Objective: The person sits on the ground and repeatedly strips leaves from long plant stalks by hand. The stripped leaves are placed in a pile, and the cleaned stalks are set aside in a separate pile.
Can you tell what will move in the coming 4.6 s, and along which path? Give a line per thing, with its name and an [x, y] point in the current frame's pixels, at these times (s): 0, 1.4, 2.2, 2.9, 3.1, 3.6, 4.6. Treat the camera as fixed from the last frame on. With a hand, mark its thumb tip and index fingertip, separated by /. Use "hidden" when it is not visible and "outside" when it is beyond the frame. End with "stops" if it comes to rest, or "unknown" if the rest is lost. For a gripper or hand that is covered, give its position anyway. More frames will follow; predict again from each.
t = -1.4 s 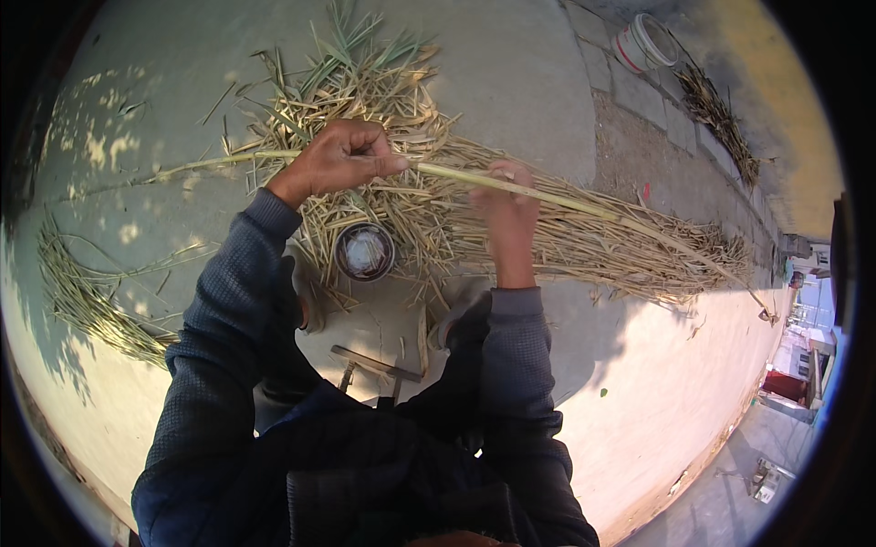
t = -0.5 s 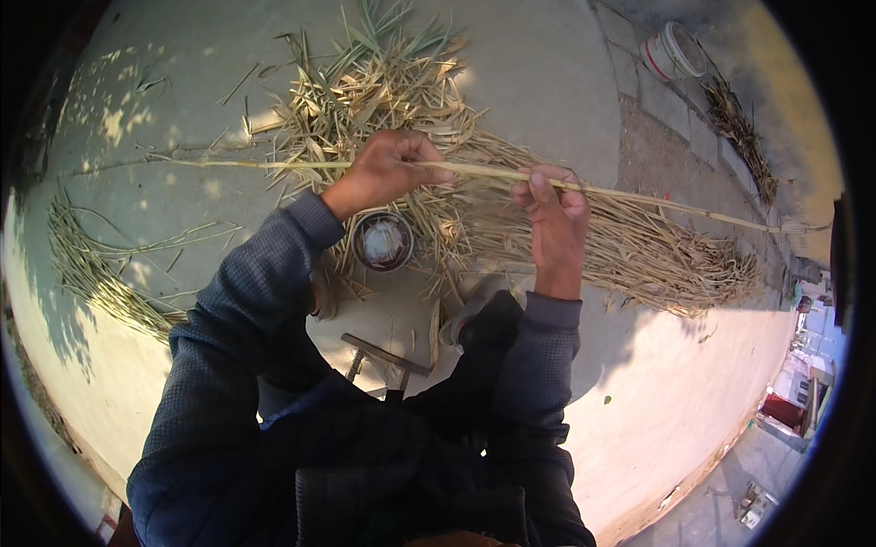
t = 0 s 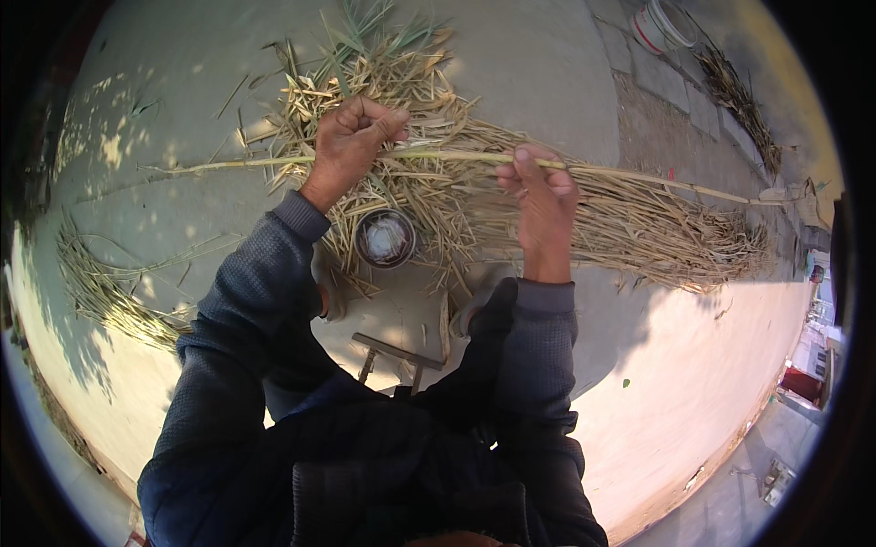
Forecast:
long reed stalk: [452, 156] [438, 148] [447, 130] [434, 145] [426, 137] [431, 139] [420, 162]
left hand: [402, 117]/[392, 125] [417, 143]/[408, 129] [427, 133]/[424, 118] [381, 69]/[367, 55] [405, 149]/[402, 126] [417, 144]/[411, 138] [357, 103]/[341, 115]
right hand: [523, 153]/[519, 147] [487, 147]/[485, 142] [532, 150]/[526, 141] [521, 159]/[514, 155] [541, 157]/[536, 154] [556, 159]/[547, 157] [561, 161]/[560, 150]

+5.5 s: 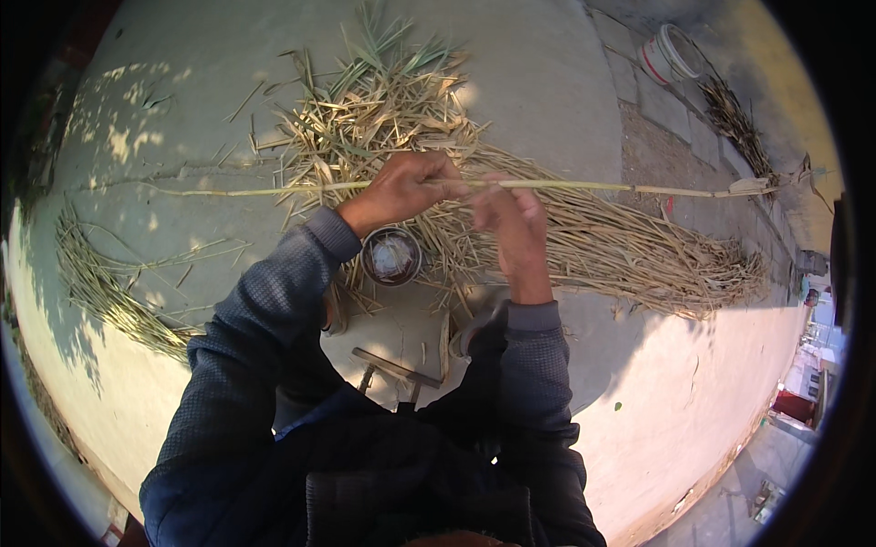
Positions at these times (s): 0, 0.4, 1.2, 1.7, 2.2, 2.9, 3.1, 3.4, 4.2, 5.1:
long reed stalk: [465, 183] [471, 187] [474, 175] [470, 172] [465, 185] [463, 165] [467, 177] [452, 179] [452, 198] [440, 195]
left hand: [462, 193]/[451, 188] [466, 192]/[455, 195] [464, 178]/[443, 169] [460, 173]/[440, 168] [453, 177]/[434, 177] [418, 167]/[404, 159] [450, 179]/[439, 170] [399, 185]/[393, 175] [450, 158]/[444, 163] [410, 147]/[391, 134]
right hand: [493, 186]/[483, 179] [497, 192]/[489, 182] [504, 184]/[494, 173] [506, 181]/[493, 170] [493, 184]/[484, 171] [557, 181]/[550, 173] [518, 179]/[510, 171] [566, 188]/[559, 185] [529, 176]/[511, 191] [538, 181]/[517, 184]

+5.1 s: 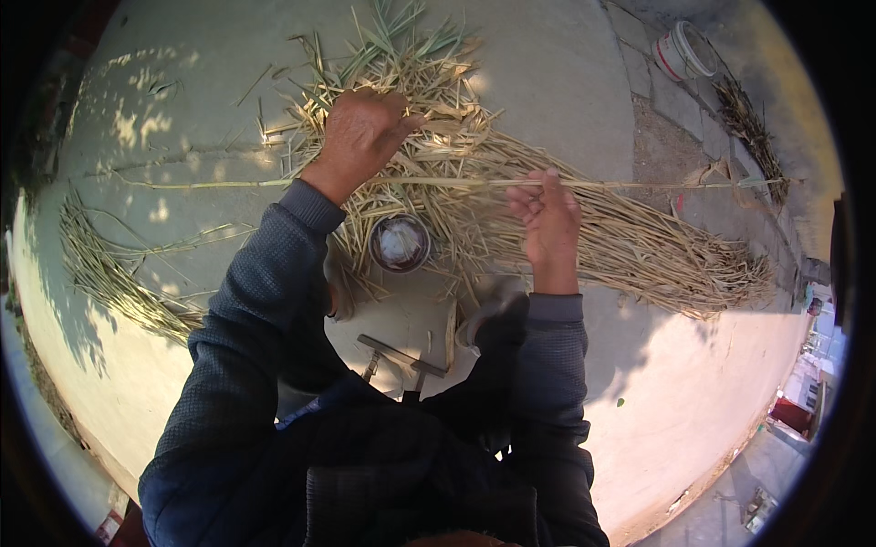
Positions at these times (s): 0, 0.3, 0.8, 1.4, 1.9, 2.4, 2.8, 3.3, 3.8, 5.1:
long reed stalk: [452, 182] [467, 171] [468, 174] [459, 165] [463, 170] [462, 160] [460, 139] [468, 151] [467, 138] [468, 150]
left hand: [423, 132]/[403, 118] [466, 186]/[458, 167] [454, 141]/[448, 139] [447, 173]/[440, 152] [446, 149]/[438, 152] [424, 131]/[411, 118] [449, 152]/[447, 133] [430, 111]/[417, 106] [401, 127]/[386, 121] [462, 164]/[463, 140]
right hand: [552, 171]/[531, 174] [560, 172]/[540, 176] [537, 170]/[525, 179] [559, 175]/[547, 183] [562, 175]/[550, 183] [573, 174]/[555, 181] [584, 172]/[569, 185] [586, 175]/[571, 193] [599, 181]/[578, 186] [548, 169]/[534, 175]

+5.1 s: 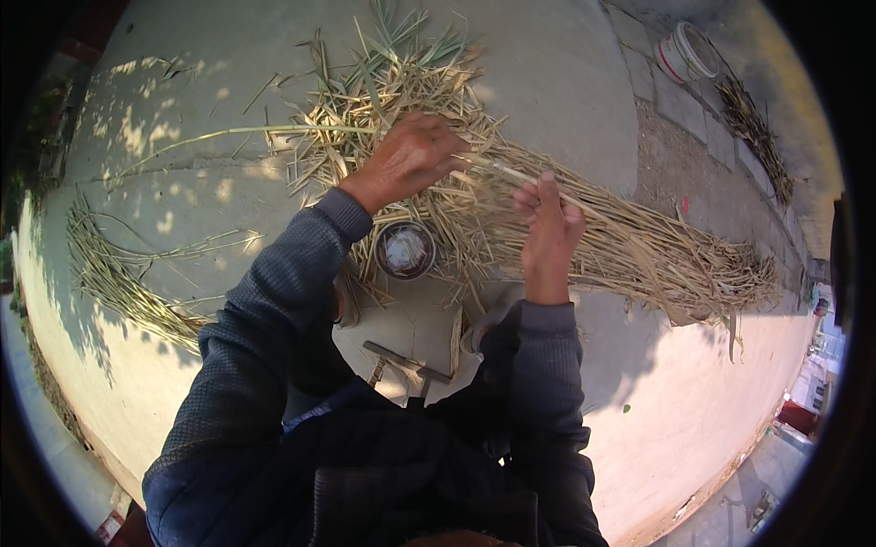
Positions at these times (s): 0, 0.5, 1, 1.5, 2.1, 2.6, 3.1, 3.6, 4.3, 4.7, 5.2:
long reed stalk: [469, 157] [478, 164] [471, 150] [480, 175] [489, 172] [491, 173] [487, 178] [486, 188] [480, 170] [481, 170] [483, 187]
left hand: [463, 172]/[464, 147] [408, 76]/[405, 82] [445, 156]/[434, 149] [475, 184]/[463, 174] [480, 180]/[472, 171] [483, 180]/[473, 175] [481, 180]/[467, 187] [477, 187]/[456, 195] [463, 172]/[443, 175] [454, 170]/[434, 176] [483, 195]/[471, 179]
right hand: [549, 175]/[536, 181] [563, 180]/[549, 189] [605, 190]/[592, 187] [507, 181]/[497, 177] [507, 180]/[501, 170] [508, 181]/[505, 169] [506, 185]/[502, 175] [506, 193]/[498, 183] [525, 187]/[526, 175] [534, 192]/[538, 184] [546, 182]/[542, 179]

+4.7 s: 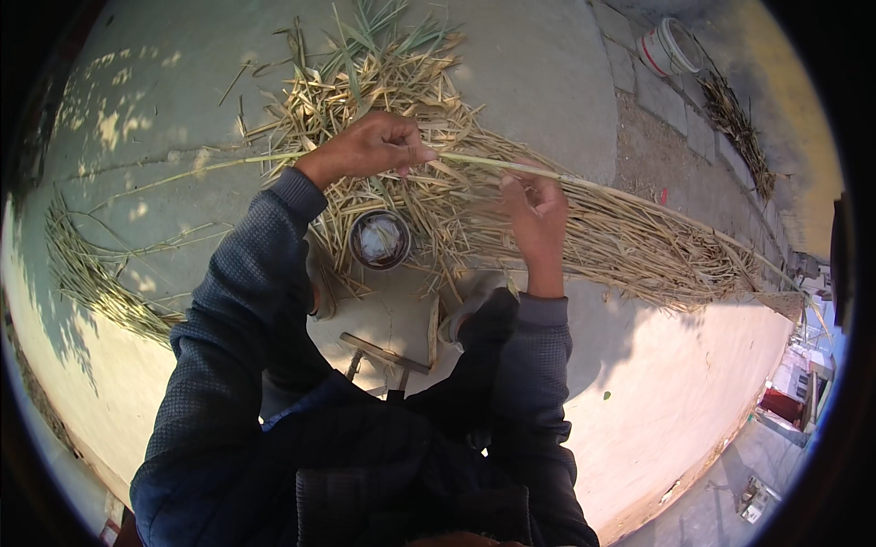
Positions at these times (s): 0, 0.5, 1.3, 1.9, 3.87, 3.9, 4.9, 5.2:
long reed stalk: [458, 157] [461, 174] [433, 186] [415, 197] [431, 189] [431, 188] [422, 188] [416, 166]
left hand: [430, 157]/[410, 163] [460, 182]/[448, 166] [438, 197]/[424, 185] [453, 196]/[452, 178] [458, 189]/[450, 185] [460, 192]/[450, 186] [395, 191]/[383, 194] [401, 180]/[385, 177]
right hand: [513, 180]/[516, 171] [525, 170]/[521, 166] [531, 175]/[527, 160] [498, 167]/[489, 168] [485, 166]/[476, 176] [485, 167]/[476, 177] [583, 177]/[573, 185] [491, 176]/[480, 167]

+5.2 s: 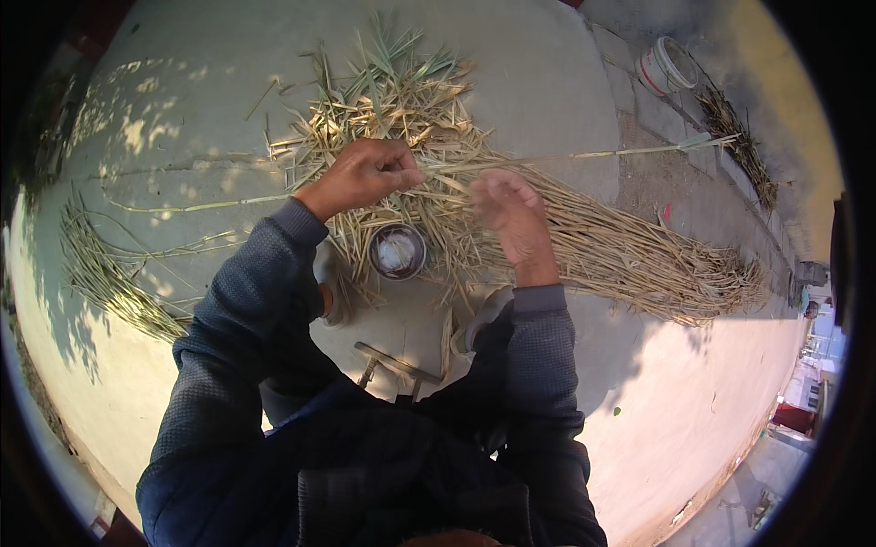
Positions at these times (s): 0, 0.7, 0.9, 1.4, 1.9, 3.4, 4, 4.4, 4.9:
long reed stalk: [435, 170] [438, 188] [444, 187] [439, 176] [438, 170] [434, 155] [434, 153] [436, 182] [439, 195]
left hand: [422, 182]/[408, 179] [431, 195]/[414, 188] [434, 197]/[417, 190] [419, 186]/[394, 187] [410, 178]/[385, 180] [411, 147]/[392, 146] [418, 153]/[390, 173] [411, 183]/[389, 196] [432, 204]/[424, 197]
right hand: [500, 179]/[490, 173] [459, 186]/[453, 188] [463, 183]/[457, 181] [490, 172]/[486, 163] [490, 174]/[484, 163] [481, 175]/[481, 171] [533, 167]/[531, 150] [527, 170]/[523, 174] [515, 187]/[508, 181]

